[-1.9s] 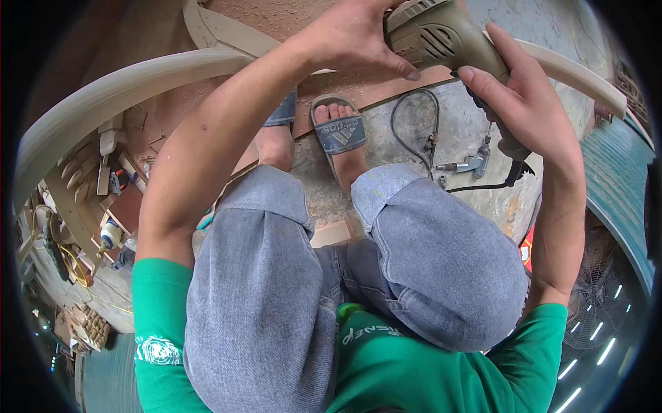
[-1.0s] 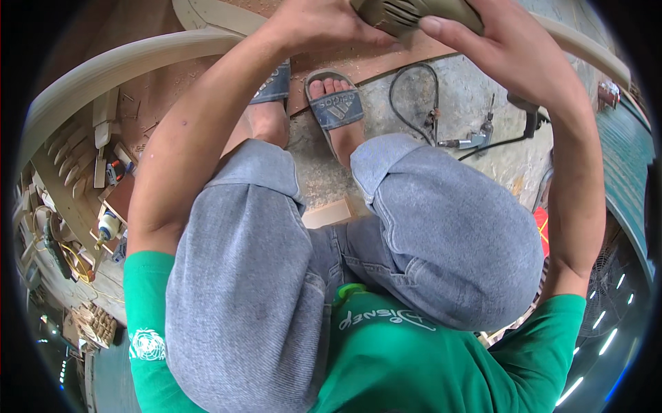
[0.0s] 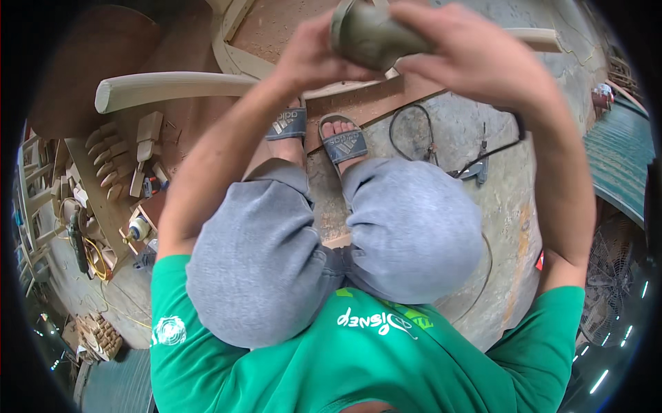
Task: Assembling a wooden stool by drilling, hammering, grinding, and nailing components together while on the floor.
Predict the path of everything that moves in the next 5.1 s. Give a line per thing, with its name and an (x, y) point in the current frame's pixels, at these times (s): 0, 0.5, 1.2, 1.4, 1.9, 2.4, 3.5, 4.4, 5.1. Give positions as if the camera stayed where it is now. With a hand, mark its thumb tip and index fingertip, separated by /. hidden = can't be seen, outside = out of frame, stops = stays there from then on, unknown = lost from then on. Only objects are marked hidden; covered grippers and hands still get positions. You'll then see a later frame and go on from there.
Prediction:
olive-green electric drill: (378, 37) (517, 200) (525, 195) (521, 192) (473, 119) (418, 102) (399, 76) (422, 93) (357, 73)
four-legged wooden stool frame: (253, 64) (312, 14) (353, 6) (326, 4) (327, 28) (303, 34) stops
orange-collared countersink bit: hidden (470, 151) (503, 148) (495, 151) (417, 86) (352, 79) hidden (345, 82) hidden
left hand: (381, 76)/(381, 23) (519, 79)/(522, 25) (160, 70)/(163, 48) (305, 75)/(280, 27) (310, 90)/(287, 94) (384, 92)/(403, 100) (357, 68)/(388, 74) (389, 75)/(397, 80) (331, 10)/(346, 21)
right hand: (423, 68)/(412, 29) (524, 252)/(539, 238) (524, 225)/(532, 220) (521, 221)/(531, 214) (489, 159)/(492, 150) (441, 138)/(446, 135) (424, 106)/(432, 89) (444, 127)/(451, 127) (366, 63)/(364, 36)

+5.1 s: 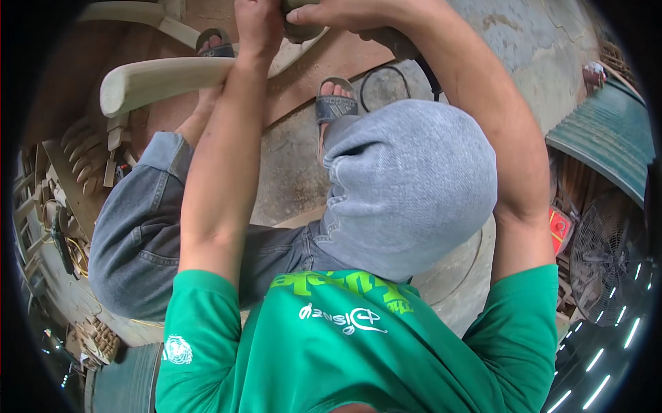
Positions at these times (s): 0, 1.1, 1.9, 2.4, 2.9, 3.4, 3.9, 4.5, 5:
olive-green electric drill: (303, 27) (300, 12) outside outside (347, 2) (513, 17) hidden hidden (101, 173)
right hand: (306, 12)/outside (305, 22)/outside outside outside outside (506, 34)/(501, 15) unknown

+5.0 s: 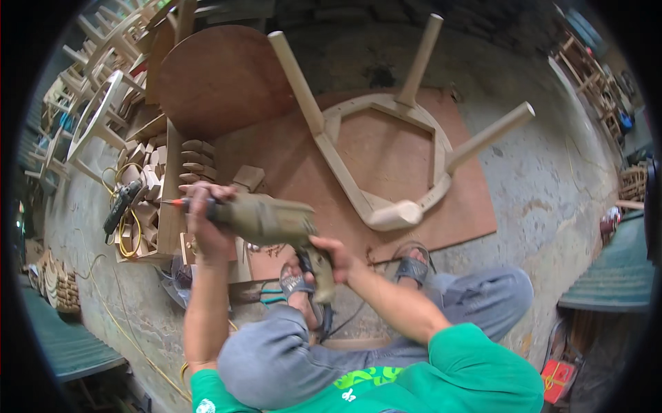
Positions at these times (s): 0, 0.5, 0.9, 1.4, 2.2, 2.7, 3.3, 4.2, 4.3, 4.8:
olive-green electric drill: (264, 219) (297, 229) (301, 231) (303, 240) (314, 250) (312, 248) (313, 248) (317, 237) (317, 238) (295, 228)
orange-collared countersink bit: (177, 202) (254, 195) (256, 197) (247, 226) (246, 248) (240, 260) hidden hidden hidden hidden
thin metal drill bit: hidden hidden hidden hidden hidden hidden hidden (231, 229) (235, 229) (217, 212)
left hand: (201, 193)/(207, 187) (271, 197)/(271, 196) (272, 198)/(274, 198) (250, 216)/(261, 221) (250, 243)/(249, 252) (243, 262)/(243, 263) (252, 263)/(247, 265) (235, 231)/(238, 226) (237, 231)/(242, 225) (224, 211)/(233, 210)
right hand: (311, 237)/(287, 248) (338, 245)/(319, 256) (342, 245)/(322, 255) (341, 249)/(321, 254) (343, 260)/(326, 262) (342, 259)/(326, 259) (342, 261)/(327, 260) (353, 256)/(332, 254) (354, 255)/(333, 255) (340, 247)/(324, 246)

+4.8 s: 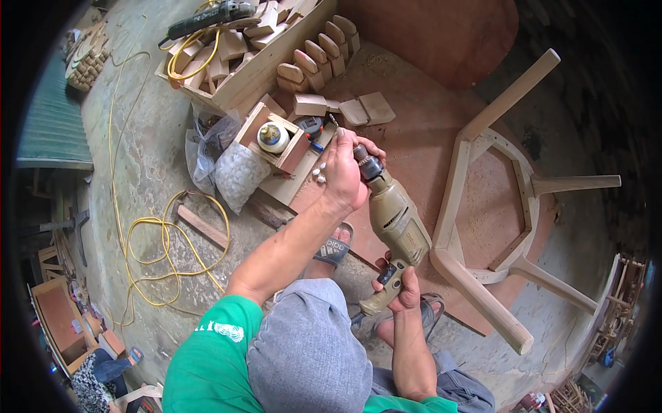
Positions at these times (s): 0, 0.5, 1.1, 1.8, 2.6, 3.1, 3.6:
olive-green electric drill: (398, 219) (413, 227) (408, 234) (407, 233) (389, 226) (392, 233) (415, 269)
thin metal drill bit: (335, 124) (354, 110) (351, 112) (350, 112) (356, 126) (368, 132) hidden
left hand: (344, 132)/(356, 139) (354, 120)/(382, 132) (353, 126)/(383, 139) (349, 127)/(382, 138) (392, 176)/(394, 164) (397, 199)/(413, 187) (374, 206)/(370, 198)
right hand: (414, 269)/(396, 249) (421, 279)/(398, 254) (435, 279)/(386, 265) (433, 280)/(382, 265) (415, 265)/(379, 258) (415, 267)/(379, 264) (407, 279)/(365, 272)

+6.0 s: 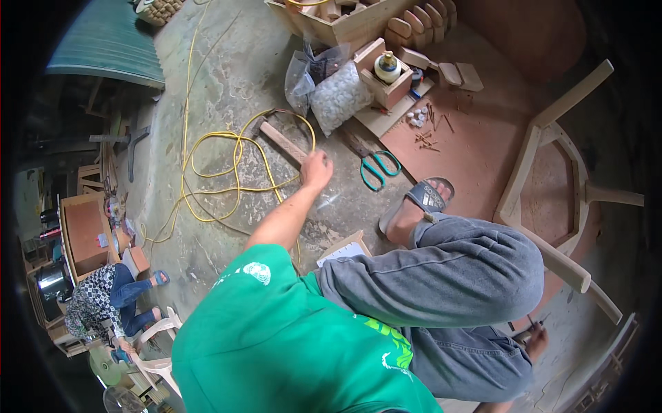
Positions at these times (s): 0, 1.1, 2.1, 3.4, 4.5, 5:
olive-green electric drill: (530, 330) (527, 344) stops
wooden-handled claw hammer: (284, 144) (274, 130) (526, 181) (465, 342) (512, 380) (500, 387)
small white nail-on foot glide: hidden hidden hidden (615, 297) (417, 248) (413, 246)
left hand: (331, 164)/(327, 161) (295, 140)/(295, 142) (472, 180)/(472, 185) (611, 285)/(613, 276) (444, 206)/(445, 207) (396, 240)/(394, 242)
right hand: (538, 325)/(535, 329) (474, 216)/(465, 212) (486, 196)/(486, 177) (459, 335)/(464, 334) (484, 340)/(484, 332) (462, 378)/(466, 374)

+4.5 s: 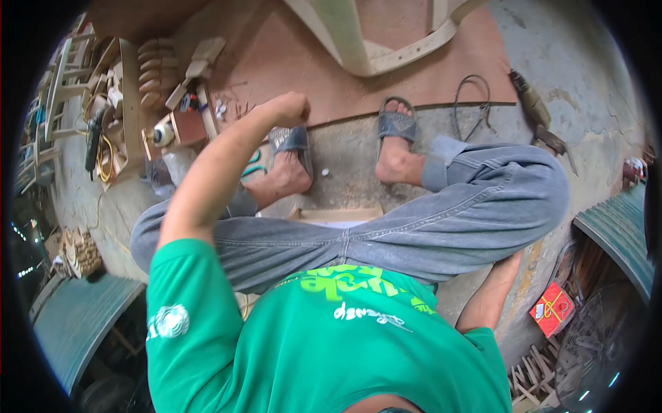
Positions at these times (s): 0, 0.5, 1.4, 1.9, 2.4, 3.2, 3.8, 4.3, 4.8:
four-legged wooden stool frame: (388, 31) (388, 31) (388, 31) (388, 31) (388, 31) (388, 31) outside outside outside
wooden-handled claw hammer: (550, 142) (557, 156) (574, 197) (555, 178) (541, 131) outside outside hidden outside
small white nail-on foot glide: (325, 172) (334, 169) outside outside outside outside (341, 3) (341, 3) hidden
left hand: (293, 130)/(297, 127) (325, 181)/(327, 183) (295, 0)/outside outside (313, 3)/outside outside (373, 10)/(346, 9) (366, 10)/(347, 15) (379, 14)/(366, 12)
right hand: (467, 151)/(462, 143) (509, 197)/(511, 188) (519, 232)/(515, 225) (502, 217)/(499, 216) (502, 196)/(508, 188) (494, 111)/(512, 86) (533, 113)/(558, 104) (575, 125)/(593, 108) (488, 104)/(505, 76)

